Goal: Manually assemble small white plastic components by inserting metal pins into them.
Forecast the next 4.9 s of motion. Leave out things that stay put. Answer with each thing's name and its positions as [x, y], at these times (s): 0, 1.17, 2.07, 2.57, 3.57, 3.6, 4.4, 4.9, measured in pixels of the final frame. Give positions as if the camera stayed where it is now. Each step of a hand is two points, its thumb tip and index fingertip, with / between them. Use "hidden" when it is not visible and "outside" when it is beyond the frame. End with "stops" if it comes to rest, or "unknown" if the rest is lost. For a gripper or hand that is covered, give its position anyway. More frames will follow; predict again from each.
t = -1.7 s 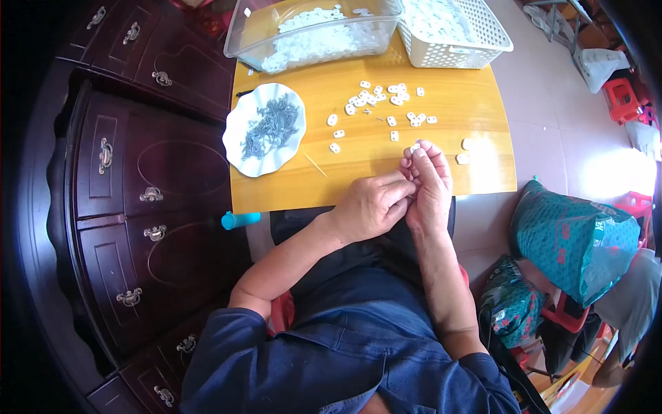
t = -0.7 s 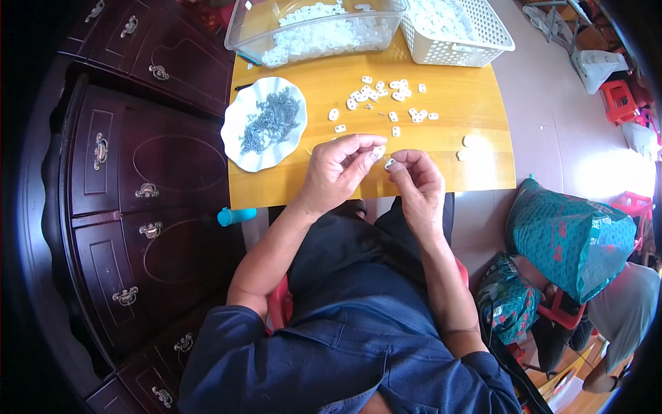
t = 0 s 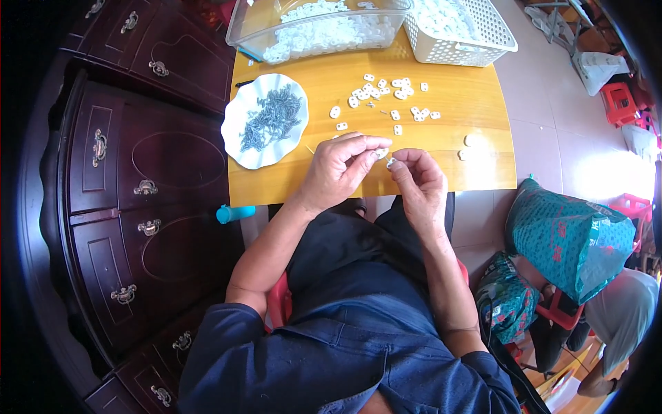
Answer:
white two-hole plastic piece: [391, 162] [387, 163] [384, 166] [388, 165] [455, 145] [455, 145] [448, 142] [450, 142]
left hand: [375, 154]/[385, 143] [389, 173]/[395, 152] [386, 172]/[391, 150] [390, 171]/[395, 153] [359, 125]/[357, 105] [360, 124]/[357, 104] [354, 119]/[352, 104] [360, 123]/[358, 114]
right hand: [394, 164]/[394, 158] [394, 161]/[387, 160] [398, 160]/[384, 163] [399, 162]/[386, 166] [461, 141]/[463, 147] [462, 141]/[464, 146] [454, 143]/[457, 140] [435, 145]/[437, 142]

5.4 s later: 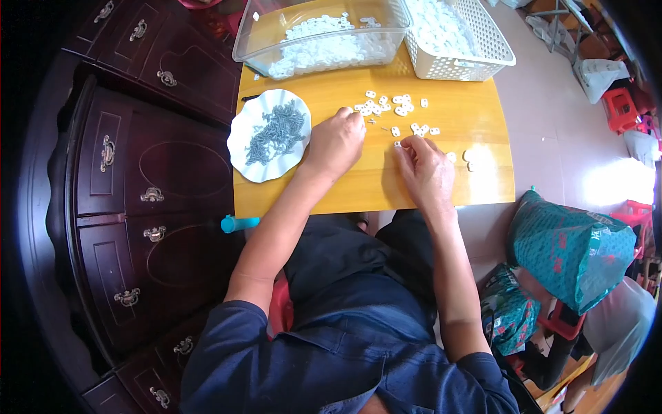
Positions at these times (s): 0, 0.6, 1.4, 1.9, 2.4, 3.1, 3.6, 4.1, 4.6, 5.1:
white two-hole plastic piece: [397, 145] [390, 145] [379, 160] [370, 166] [369, 168] [381, 172] stops
left hand: [361, 128]/[356, 127] [376, 175]/[370, 171] [354, 160]/[356, 161] [355, 164]/[359, 158] [362, 164]/[366, 148] [374, 171]/[377, 151] [373, 170]/[376, 150] [373, 171]/[379, 152] [357, 159]/[362, 141] [337, 127]/[334, 125]
right hand: [401, 149]/[406, 148] [393, 147]/[402, 147] [379, 161]/[381, 156] [371, 168]/[373, 166] [372, 170]/[373, 168] [388, 173]/[385, 171] [387, 173]/[383, 170] stops

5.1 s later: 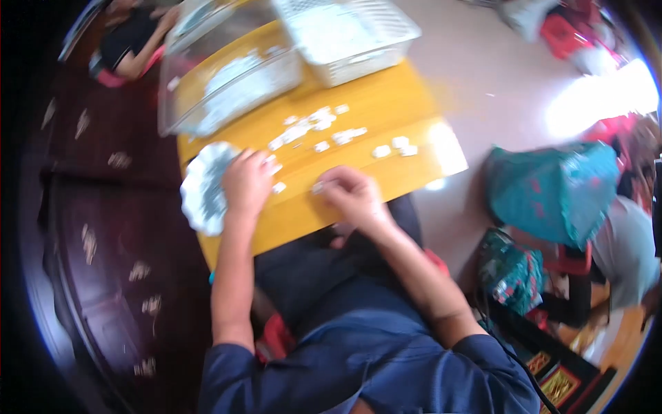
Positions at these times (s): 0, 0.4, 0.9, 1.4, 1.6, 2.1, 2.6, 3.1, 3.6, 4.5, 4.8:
white two-hole plastic piece: [263, 162] [260, 160] [280, 183] [311, 188] [313, 189] [314, 189] [315, 189] [316, 189] [318, 184] [325, 191] [328, 191]
left hand: [270, 162]/[267, 161] [262, 165]/[257, 159] [280, 185]/[282, 174] [311, 194]/[310, 180] [312, 195]/[313, 180] [313, 196]/[314, 180] [314, 195]/[317, 181] [314, 194]/[319, 182] [326, 199]/[315, 169] [331, 198]/[327, 182] [333, 196]/[332, 185]
right hand: [322, 186]/[320, 185] [312, 188]/[313, 187] [314, 190]/[311, 188] [332, 188]/[330, 183] [331, 189]/[329, 184] [333, 188]/[331, 184] [332, 188]/[330, 185] [326, 191]/[325, 187] [323, 185]/[321, 189] [335, 182]/[328, 197] [337, 181]/[330, 194]

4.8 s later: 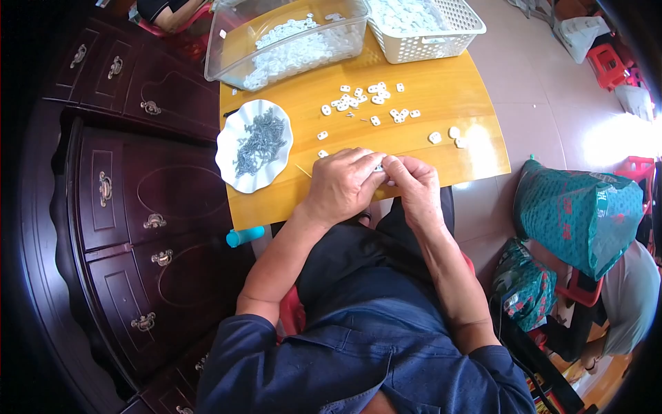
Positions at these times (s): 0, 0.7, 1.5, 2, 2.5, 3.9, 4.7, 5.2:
white two-hole plastic piece: [379, 168] [383, 166] [419, 155] [424, 152] [429, 149] stops
white two-hole plastic piece: [323, 135] [323, 135] [323, 135] [323, 135] [323, 135] [360, 173] [363, 177] [371, 165]
small metal pin: [364, 120] [364, 120] [364, 120] [338, 149] [311, 181] hidden [358, 177] hidden
left hand: [384, 172]/[384, 160] [388, 171]/[387, 155] [359, 137]/[358, 126] [363, 128]/[360, 127] [309, 180]/[308, 178] [346, 174]/[349, 162] [356, 173]/[358, 161] [342, 149]/[343, 134]
right hand: [389, 157]/[379, 170] [395, 161]/[385, 169] [425, 151]/[427, 156] [421, 140]/[428, 142] [341, 138]/[343, 134] [368, 171]/[363, 165] [369, 174]/[375, 170] [377, 165]/[383, 159]

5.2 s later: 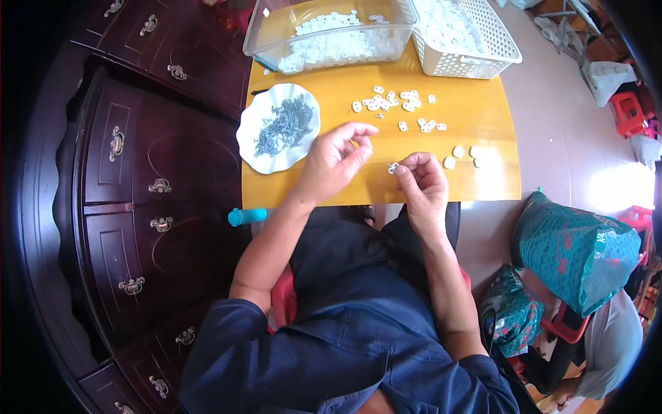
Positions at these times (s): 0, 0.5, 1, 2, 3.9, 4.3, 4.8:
white two-hole plastic piece: [393, 168] [402, 166] [409, 161] [409, 159] [402, 163] [400, 166] [395, 168]
white two-hole plastic piece: [357, 106] [356, 106] [383, 144] [384, 157] [376, 150] [383, 154] [386, 157]
left hand: [366, 148]/[370, 133] [358, 109]/[354, 100] [380, 146]/[378, 139] [387, 168]/[391, 155] [376, 156]/[378, 146] [380, 162]/[385, 146] [383, 165]/[389, 148]
right hand: [398, 169]/[404, 164] [407, 166]/[411, 161] [415, 162]/[418, 157] [418, 158]/[421, 151] [408, 162]/[413, 156] [406, 165]/[411, 158] [402, 166]/[407, 159]

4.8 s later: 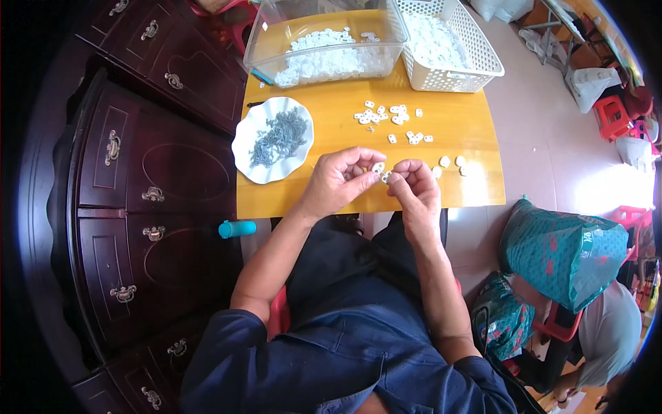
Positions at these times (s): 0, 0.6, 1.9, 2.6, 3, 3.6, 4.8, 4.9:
white two-hole plastic piece: [386, 177] [386, 179] [382, 181] [383, 180] [431, 172] [445, 165] stops
white two-hole plastic piece: hidden hidden [339, 160] [339, 160] [339, 160] hidden [384, 179] [384, 179]
left hand: [375, 175]/[380, 159] [375, 177]/[382, 160] [385, 186]/[386, 166] [385, 184]/[388, 171] [337, 169]/[338, 154] [347, 163]/[342, 162] [361, 133]/[357, 132] [361, 132]/[358, 130]
right hand: [392, 175]/[397, 169] [392, 176]/[396, 170] [395, 173]/[386, 174] [393, 176]/[383, 183] [436, 169]/[434, 173] [450, 162]/[456, 164] [392, 174]/[393, 176] [392, 174]/[393, 176]

